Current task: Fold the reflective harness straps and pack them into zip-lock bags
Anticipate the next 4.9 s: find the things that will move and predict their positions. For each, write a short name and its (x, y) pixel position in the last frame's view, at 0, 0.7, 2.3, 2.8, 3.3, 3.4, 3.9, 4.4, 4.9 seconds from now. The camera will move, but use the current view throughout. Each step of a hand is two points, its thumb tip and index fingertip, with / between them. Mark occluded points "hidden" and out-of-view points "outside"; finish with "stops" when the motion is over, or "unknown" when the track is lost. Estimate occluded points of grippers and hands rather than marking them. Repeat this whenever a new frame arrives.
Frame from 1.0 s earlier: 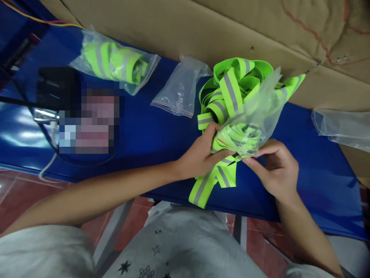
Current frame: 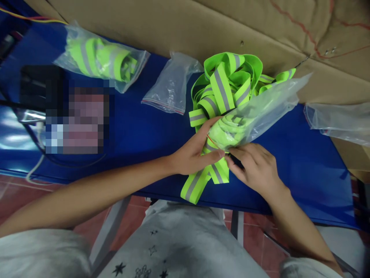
clear zip-lock bag: (257, 112) (246, 116) (309, 124) (271, 164) (233, 135) (231, 133) (301, 133) (303, 161) (257, 165)
rolled neon reflective harness: (227, 134) (233, 140) (315, 135) (260, 161) (232, 141) (231, 137) (278, 143) (285, 165) (248, 170)
left hand: (227, 155)/(229, 120) (230, 140)/(242, 151) (230, 180)/(241, 142) (236, 174)/(242, 118) (234, 168)/(238, 125) (232, 169)/(240, 131) (224, 200)/(238, 163) (223, 175)/(232, 155) (230, 171)/(249, 142)
right hand: (228, 158)/(229, 154) (217, 162)/(214, 159) (320, 140)/(299, 135) (285, 146)/(284, 150) (226, 176)/(252, 133) (232, 171)/(254, 131) (257, 158)/(295, 116) (349, 152)/(317, 121) (271, 172)/(248, 144)

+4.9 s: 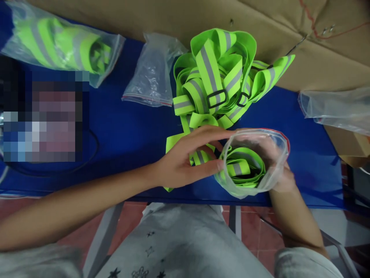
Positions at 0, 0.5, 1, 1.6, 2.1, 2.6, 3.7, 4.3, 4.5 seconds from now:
clear zip-lock bag: (251, 162) (241, 153) (232, 151) (225, 149) (225, 152) (225, 150) (225, 161) (222, 169) (220, 173)
rolled neon reflective harness: (243, 168) (232, 161) (229, 160) (223, 159) (224, 163) (223, 160) (223, 167) (221, 176) (219, 179)
left hand: (223, 170)/(242, 137) (221, 146)/(227, 137) (209, 123)/(217, 136) (208, 120)/(211, 135) (215, 123)/(215, 140) (213, 123)/(212, 141) (218, 142)/(225, 140) (224, 153)/(226, 151) (223, 152)/(220, 156)
right hand: (267, 168)/(242, 139) (261, 147)/(250, 125) (267, 127)/(261, 133) (255, 131)/(257, 134) (249, 137)/(255, 142) (249, 133)/(252, 135) (244, 145)/(248, 145) (238, 154)/(241, 153) (234, 156)/(238, 156)

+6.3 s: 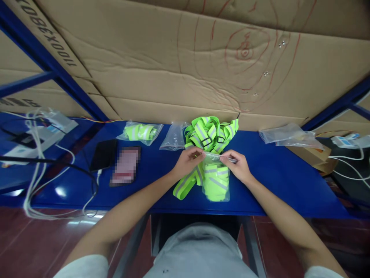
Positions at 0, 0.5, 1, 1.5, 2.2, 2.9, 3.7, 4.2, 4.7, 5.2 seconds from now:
clear zip-lock bag: (216, 177) (214, 173) (227, 157) (231, 157) stops
rolled neon reflective harness: (216, 181) (215, 178) (227, 159) (231, 159) stops
neon reflective harness with black buckle: (207, 139) (207, 139) (207, 139) (207, 139) (203, 150) (207, 159) (207, 151) (206, 143) (207, 144) (210, 156)
left hand: (208, 155)/(205, 156) (201, 151)/(204, 151) (178, 147)/(182, 139) (176, 141)/(180, 137) (186, 146)/(191, 140) (191, 151)/(203, 144) (197, 112)/(201, 111) (202, 101)/(204, 102) (203, 105)/(209, 113) (210, 134)/(219, 124)
right hand: (220, 158)/(222, 160) (224, 155)/(225, 157) (243, 140)/(242, 138) (255, 136)/(257, 137) (203, 181)/(198, 180) (232, 186)/(215, 184) (221, 141)/(206, 142) (216, 117)/(215, 113) (208, 125)/(210, 105) (213, 136)/(210, 122)

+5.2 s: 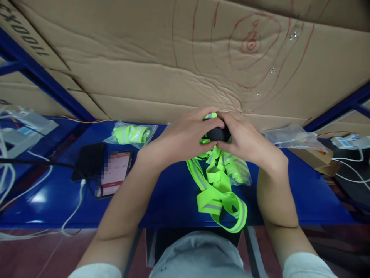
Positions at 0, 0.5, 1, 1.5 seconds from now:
right hand: (215, 142)/(211, 125) (227, 135)/(219, 119) (220, 137)/(213, 116) (222, 138)/(216, 119)

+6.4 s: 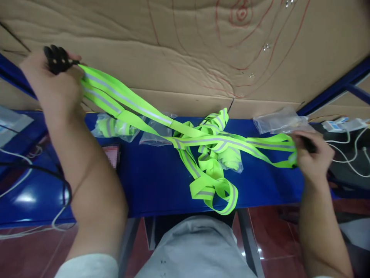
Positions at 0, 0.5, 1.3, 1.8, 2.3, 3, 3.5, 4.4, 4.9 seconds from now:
neon reflective harness with black buckle: (199, 144) (191, 138) (198, 140) (208, 152) (208, 153) (209, 152) (209, 152) (213, 150) (213, 144)
right hand: (295, 141)/(289, 134) (214, 131)/(209, 127) (236, 103)/(229, 95) (224, 126)/(213, 116) (225, 123)/(216, 112) (228, 119)/(219, 108) (228, 120)/(220, 109) (230, 117)/(227, 81) (226, 119)/(231, 69)

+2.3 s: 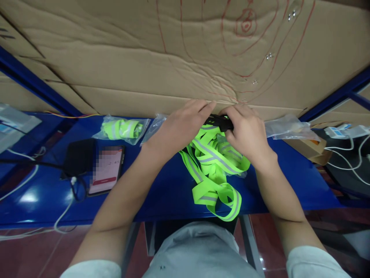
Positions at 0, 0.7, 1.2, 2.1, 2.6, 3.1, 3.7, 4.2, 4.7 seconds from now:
neon reflective harness with black buckle: (212, 158) (213, 157) (213, 157) (217, 155) (218, 149) (224, 152) (218, 148) (213, 151) (214, 156)
left hand: (201, 119)/(217, 105) (202, 120)/(218, 102) (203, 119)/(221, 102) (222, 140)/(223, 86) (223, 111)/(228, 98) (237, 121)/(234, 132) (240, 122)/(229, 120) (236, 123)/(230, 101) (246, 148)/(239, 121)
right hand: (229, 128)/(220, 117) (232, 124)/(223, 113) (232, 125)/(224, 114) (234, 122)/(232, 88) (232, 125)/(237, 77) (251, 119)/(236, 123) (249, 116)/(224, 121) (234, 122)/(223, 115) unknown

